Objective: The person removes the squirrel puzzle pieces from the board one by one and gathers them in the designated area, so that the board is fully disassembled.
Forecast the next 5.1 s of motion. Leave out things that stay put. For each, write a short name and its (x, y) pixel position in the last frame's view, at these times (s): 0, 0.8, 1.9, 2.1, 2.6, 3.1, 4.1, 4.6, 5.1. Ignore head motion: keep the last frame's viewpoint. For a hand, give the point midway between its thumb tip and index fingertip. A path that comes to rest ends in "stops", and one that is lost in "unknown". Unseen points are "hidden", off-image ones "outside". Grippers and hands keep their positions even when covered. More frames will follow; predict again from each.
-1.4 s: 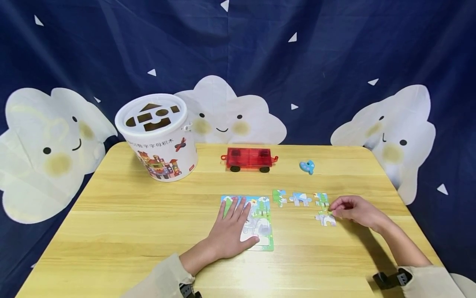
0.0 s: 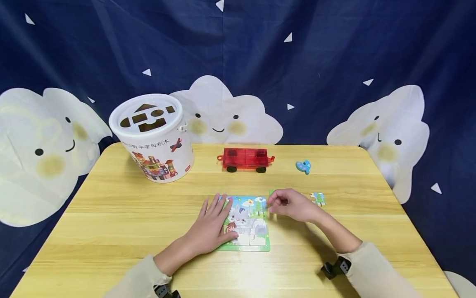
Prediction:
gray squirrel face puzzle piece: (242, 221) (242, 221) (243, 220) (249, 218) (267, 215) (291, 216) (301, 218) stops
right hand: (268, 210) (247, 218) (248, 215) (252, 213) (272, 210) (296, 211) (306, 212) (291, 209) (262, 210)

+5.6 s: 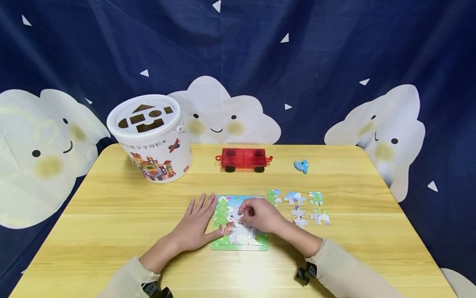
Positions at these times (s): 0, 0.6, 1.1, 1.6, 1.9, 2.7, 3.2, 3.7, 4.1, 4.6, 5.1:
tree and acorn puzzle piece: (225, 220) (225, 220) (225, 220) (224, 220) (225, 220) (225, 218) (231, 216) (253, 212) (274, 213) (280, 218) (279, 218)
right hand: (239, 220) (236, 223) (236, 224) (235, 222) (234, 222) (233, 220) (241, 215) (262, 214) (282, 217) stops

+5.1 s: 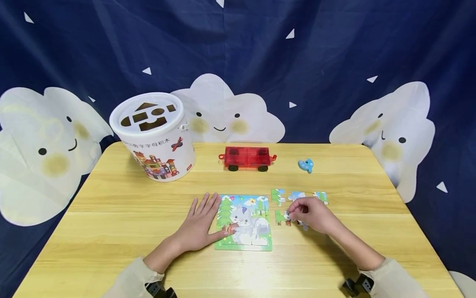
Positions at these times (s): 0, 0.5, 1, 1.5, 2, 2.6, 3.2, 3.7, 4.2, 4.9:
grass and tail corner puzzle piece: (260, 238) (260, 238) (260, 238) (260, 238) (260, 238) (259, 237) (260, 237) (259, 237) (260, 236) (307, 234)
left hand: (223, 215) (223, 214) (242, 216) stops
right hand: (289, 217) (274, 218) (264, 225) (261, 230) (262, 231) (262, 232) (262, 232) (262, 232) (263, 231) (312, 230)

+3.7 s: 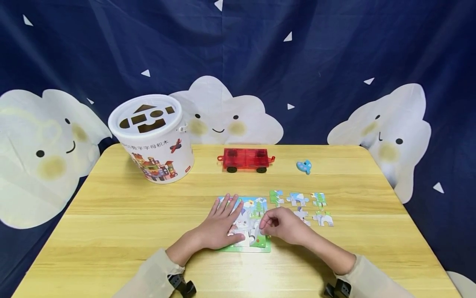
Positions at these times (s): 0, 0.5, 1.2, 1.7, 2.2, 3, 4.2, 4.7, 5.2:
grass and tail corner puzzle piece: (258, 238) (259, 238) (305, 235) (332, 242) stops
right hand: (260, 233) (262, 232) (311, 231) (338, 238) (338, 237) (311, 232) (249, 236) (244, 239) (244, 238)

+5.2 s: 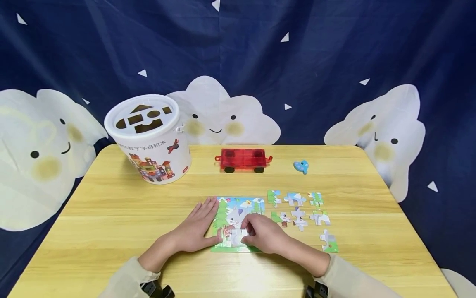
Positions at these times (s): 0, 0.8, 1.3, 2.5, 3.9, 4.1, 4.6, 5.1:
gray squirrel body puzzle piece: (238, 240) (238, 240) (252, 236) (307, 242) stops
right hand: (242, 238) (242, 236) (258, 232) (313, 237) (270, 228) (255, 228) (233, 228) (227, 238)

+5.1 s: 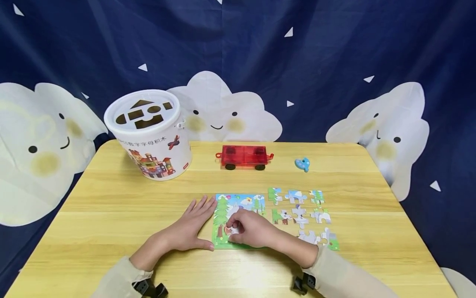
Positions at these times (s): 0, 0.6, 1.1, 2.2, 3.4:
tree trunk corner puzzle piece: (223, 235) (223, 235) (224, 235) (235, 231) (282, 238)
right hand: (227, 236) (227, 235) (228, 234) (241, 226) (286, 233)

